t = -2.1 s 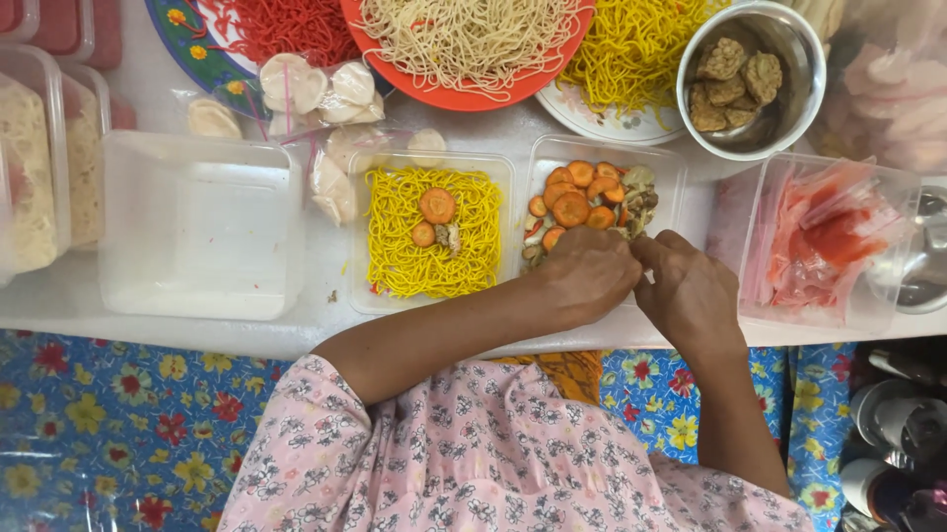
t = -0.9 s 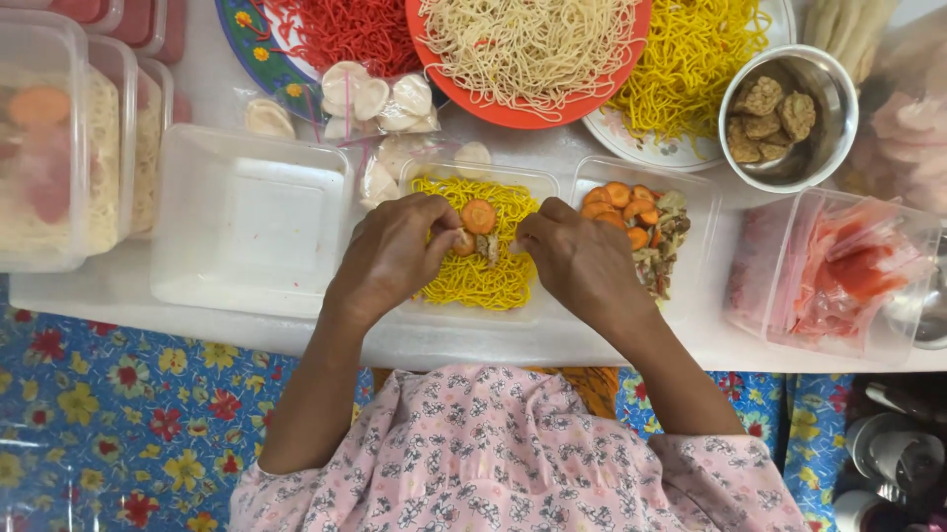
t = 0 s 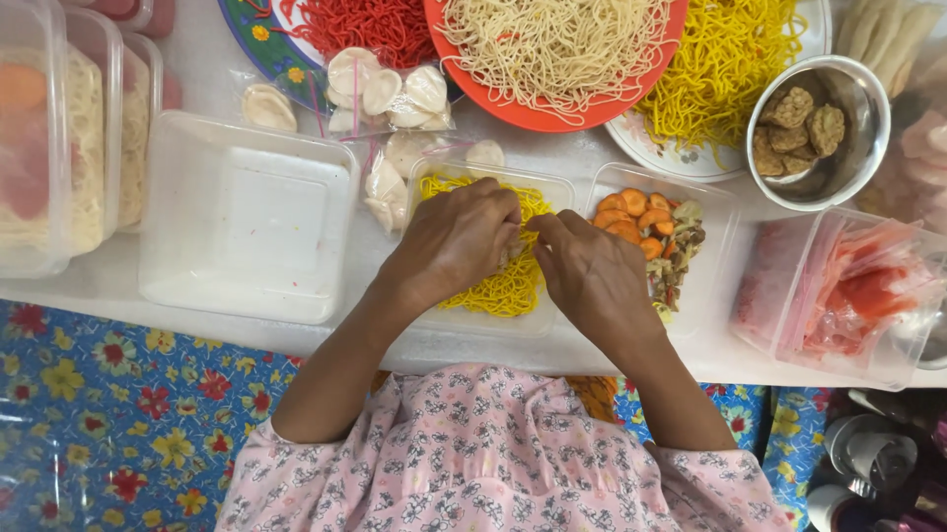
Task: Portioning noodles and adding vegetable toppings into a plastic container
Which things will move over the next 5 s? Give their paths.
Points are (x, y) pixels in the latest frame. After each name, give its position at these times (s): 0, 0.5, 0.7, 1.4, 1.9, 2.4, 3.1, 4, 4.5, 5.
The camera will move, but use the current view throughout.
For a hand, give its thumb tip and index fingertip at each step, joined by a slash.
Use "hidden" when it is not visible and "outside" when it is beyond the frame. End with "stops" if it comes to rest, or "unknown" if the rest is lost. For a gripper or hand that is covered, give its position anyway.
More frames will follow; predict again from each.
left hand: (509, 232)/(506, 233) (514, 240)/(517, 226) (508, 247)/(510, 231) (494, 246)/(502, 238) (454, 237)/(461, 228) (480, 248)/(473, 244) (608, 293)/(586, 290) (549, 261)/(558, 241) (470, 244)/(469, 236) (458, 235)/(461, 234)
right hand: (539, 250)/(538, 235) (541, 257)/(536, 253) (534, 256)/(529, 250) (523, 259)/(523, 251) (529, 258)/(530, 251) (711, 263)/(718, 256) (665, 280)/(684, 280) (549, 253)/(547, 237) (525, 265)/(525, 238) (519, 268)/(523, 239)

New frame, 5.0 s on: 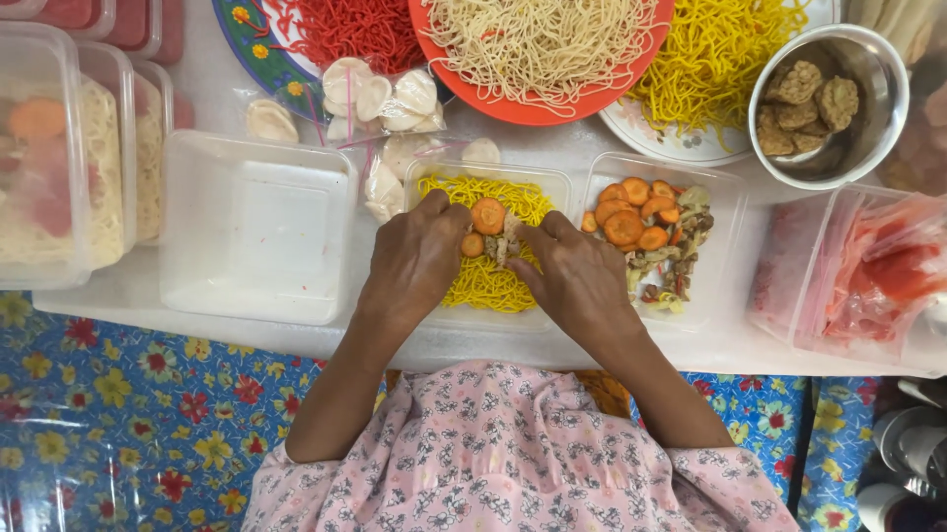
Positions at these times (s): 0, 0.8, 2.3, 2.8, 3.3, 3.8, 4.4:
left hand: (455, 233)/(457, 232) (453, 230)/(461, 224) (466, 232)/(467, 226) (478, 241)/(471, 230) (519, 252)/(521, 244) (484, 248)/(490, 238) (463, 248)/(462, 251)
right hand: (515, 263)/(518, 234) (514, 262)/(520, 233) (652, 236)/(662, 213) (676, 257)/(684, 250) (625, 277)/(625, 261) (500, 256)/(501, 249) (529, 268)/(529, 250)

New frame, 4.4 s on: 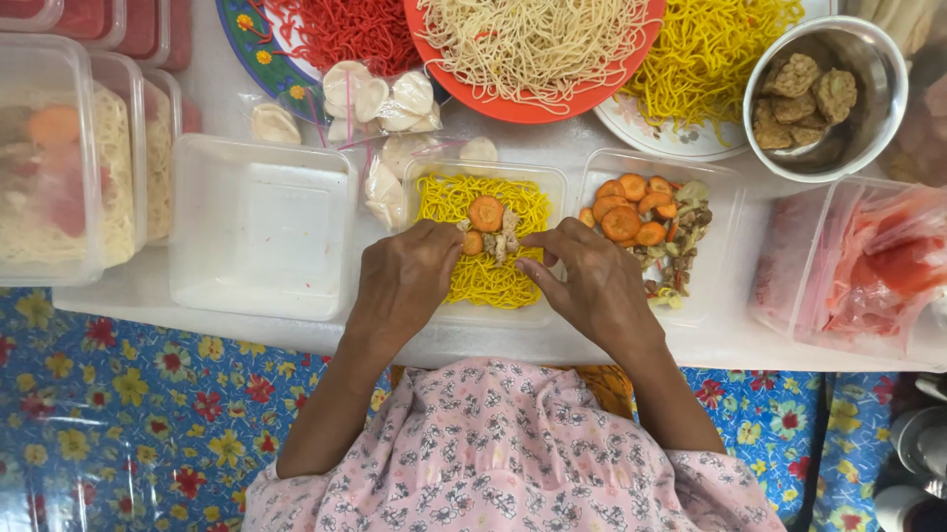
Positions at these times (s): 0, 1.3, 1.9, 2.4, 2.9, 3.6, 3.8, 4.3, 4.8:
left hand: (459, 244)/(458, 247) (458, 237)/(453, 236) (455, 237)/(457, 233) (456, 239)/(462, 236) (473, 237)/(475, 236) (461, 234)/(469, 228) (460, 236)/(468, 234) (454, 234)/(458, 229) (470, 237)/(466, 227)
right hand: (523, 264)/(524, 245) (515, 258)/(516, 225) (514, 251)/(516, 220) (509, 255)/(514, 219) (510, 255)/(514, 221) (510, 260)/(514, 227) (511, 259)/(513, 226) (512, 262)/(513, 232) (695, 239)/(702, 219)

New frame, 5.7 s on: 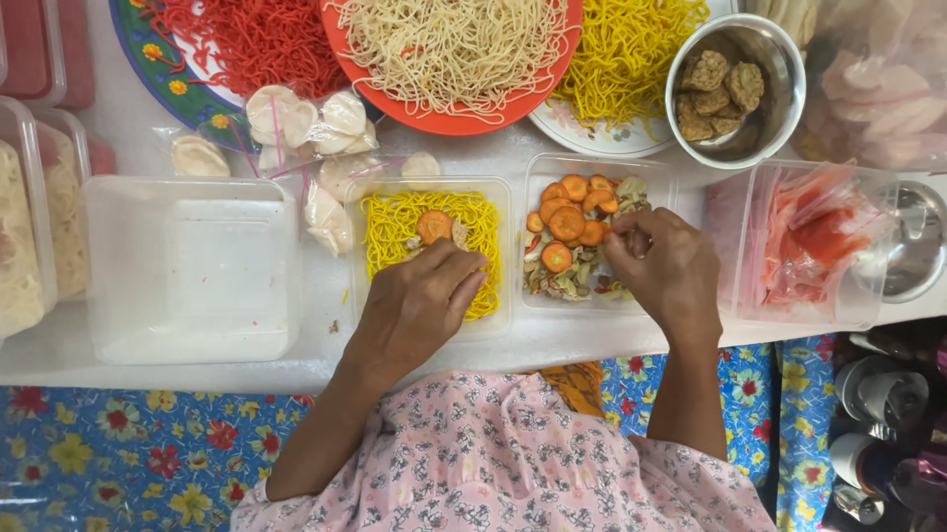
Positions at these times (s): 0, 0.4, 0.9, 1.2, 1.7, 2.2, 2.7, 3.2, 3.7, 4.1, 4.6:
small red-orange vegetable sliver: hidden (484, 254) (432, 234) (431, 238) (429, 244) stops
left hand: (486, 274)/(486, 269) (484, 269)/(485, 237) (421, 244)/(418, 238) (425, 240)/(417, 242) (423, 259)/(418, 255) (449, 252)/(444, 248) (571, 272)/(573, 276) (566, 268)/(574, 273) (574, 269)/(575, 271) (575, 271)/(578, 268) (434, 275)/(442, 266)
right hand: (611, 236)/(618, 231) (490, 265)/(486, 252) (448, 245)/(435, 229) (492, 238)/(486, 221) (577, 231)/(579, 215) (632, 238)/(633, 223) (599, 288)/(595, 261) (598, 284)/(595, 268) (597, 281)/(598, 267) (605, 275)/(604, 264) (525, 276)/(522, 264)

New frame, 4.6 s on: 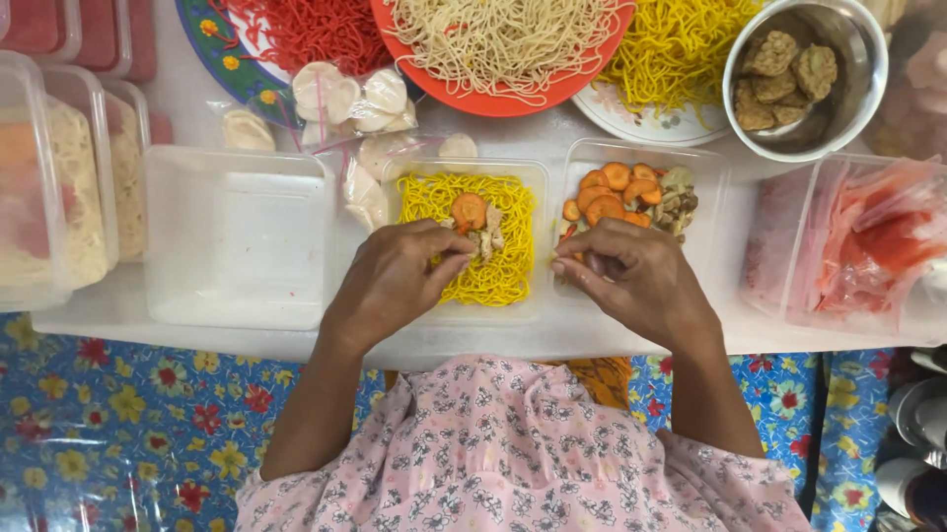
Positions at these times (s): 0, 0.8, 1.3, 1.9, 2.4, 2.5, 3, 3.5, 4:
left hand: (465, 259)/(473, 252) (463, 267)/(462, 269) (456, 249)/(452, 250) (490, 266)/(492, 255) (436, 244)/(438, 240) (435, 257)/(432, 258) (441, 252)/(432, 262) (446, 254)/(443, 255) (452, 259)/(448, 257)
right hand: (557, 266)/(555, 254) (535, 268)/(530, 257) (539, 266)/(534, 256) (511, 265)/(508, 257) (500, 248)/(493, 231) (516, 249)/(510, 236) (567, 251)/(564, 237) (602, 246)/(601, 231) (498, 258)/(498, 240)

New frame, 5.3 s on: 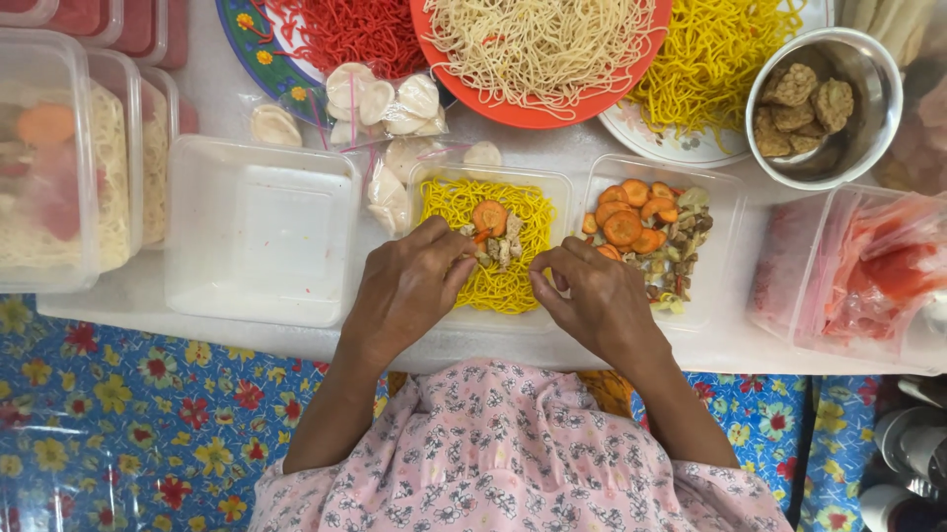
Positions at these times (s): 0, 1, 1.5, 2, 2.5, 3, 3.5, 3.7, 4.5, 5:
left hand: (471, 261)/(472, 255) (483, 261)/(485, 254) (487, 261)/(487, 255) (490, 265)/(487, 257) (493, 267)/(491, 256) (489, 264)/(491, 254) (486, 255)/(486, 248) (487, 253)/(481, 246) (470, 245)/(466, 241) (472, 243)/(468, 239)
right hand: (534, 277)/(536, 276) (777, 212)/(772, 216) (864, 192)/(876, 194) (912, 182)/(922, 172) (905, 225)/outside outside (762, 269)/(766, 248) (708, 234)/(712, 217) (689, 208)/(689, 188) (665, 238)/(668, 218)

